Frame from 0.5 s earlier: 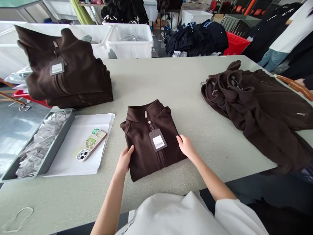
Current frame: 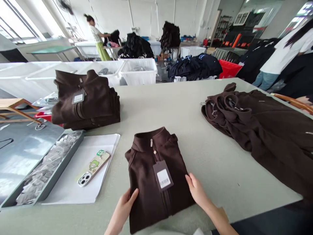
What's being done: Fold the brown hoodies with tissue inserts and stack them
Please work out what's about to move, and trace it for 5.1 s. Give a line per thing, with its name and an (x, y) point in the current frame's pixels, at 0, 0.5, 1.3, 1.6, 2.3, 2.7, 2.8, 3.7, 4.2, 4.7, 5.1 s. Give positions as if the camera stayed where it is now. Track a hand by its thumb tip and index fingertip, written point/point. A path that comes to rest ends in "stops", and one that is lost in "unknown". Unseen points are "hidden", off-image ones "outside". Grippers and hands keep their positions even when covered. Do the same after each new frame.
brown zip hoodie with tag: (157, 180) (157, 172) (153, 161) (151, 167) (147, 200) (42, 178) (32, 130) (77, 92) (82, 92) (59, 88) (71, 89)
stack of folded brown hoodies: (87, 104) (87, 104) (87, 104) (87, 104) (87, 104) (87, 104) (87, 104) (87, 104) (87, 104) (87, 104) (90, 115)
left hand: (139, 186)/(140, 187) (136, 148)/(135, 146) (137, 147)/(134, 141) (130, 166)/(133, 161) (135, 176)/(138, 176) (82, 141)/(90, 138) (51, 115)/(61, 118) (70, 75)/(62, 66) (72, 81)/(64, 77) (73, 92)/(69, 78) (82, 114)/(79, 92)
right hand: (186, 173)/(186, 178) (172, 139)/(174, 132) (168, 138)/(168, 131) (177, 149)/(174, 144) (171, 164)/(170, 167) (135, 134)/(133, 135) (111, 110)/(109, 112) (85, 76)/(82, 71) unknown

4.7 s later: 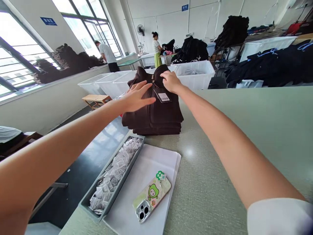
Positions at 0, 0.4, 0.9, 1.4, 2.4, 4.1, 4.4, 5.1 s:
brown zip hoodie with tag: (153, 99) (152, 99) (150, 85) (151, 84) stops
stack of folded brown hoodies: (156, 127) (157, 126) (156, 109) (158, 105) (153, 105) stops
left hand: (156, 102)/(154, 84) (151, 124)/(155, 100) (155, 107)/(149, 88) (151, 105)/(148, 92) outside/(214, 234) unknown

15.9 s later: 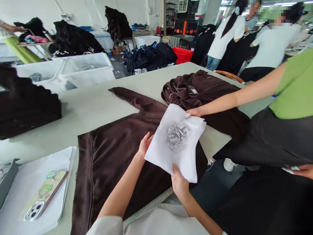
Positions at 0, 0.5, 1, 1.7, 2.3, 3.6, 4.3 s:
bundle of white tissue sheets: (176, 142) (145, 159) (5, 215) outside outside outside (5, 157)
bunch of small desiccant packets: (177, 136) (136, 154) outside outside outside outside hidden
right hand: (174, 165)/(175, 156) (161, 176)/(164, 163) (91, 174)/(95, 162) outside outside outside (40, 143)/(33, 135)

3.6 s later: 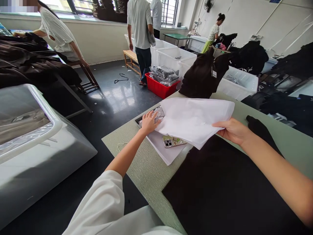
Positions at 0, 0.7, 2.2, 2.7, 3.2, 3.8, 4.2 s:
bundle of white tissue sheets: (193, 119) (220, 133) (185, 138) (189, 139) (190, 141) (191, 143) hidden
phone in green cartoon case: (175, 140) (175, 140) (153, 138) (182, 130) (208, 130) (197, 130) (200, 136)
left hand: (160, 120)/(157, 112) (160, 118)/(154, 108) (148, 134)/(159, 136) (180, 127)/(183, 130) (198, 123)/(205, 128) (188, 123)/(196, 129) (193, 129)/(198, 134)
right hand: (211, 125)/(210, 116) (241, 146)/(241, 135) (165, 149)/(167, 147) (166, 151)/(167, 146) unknown

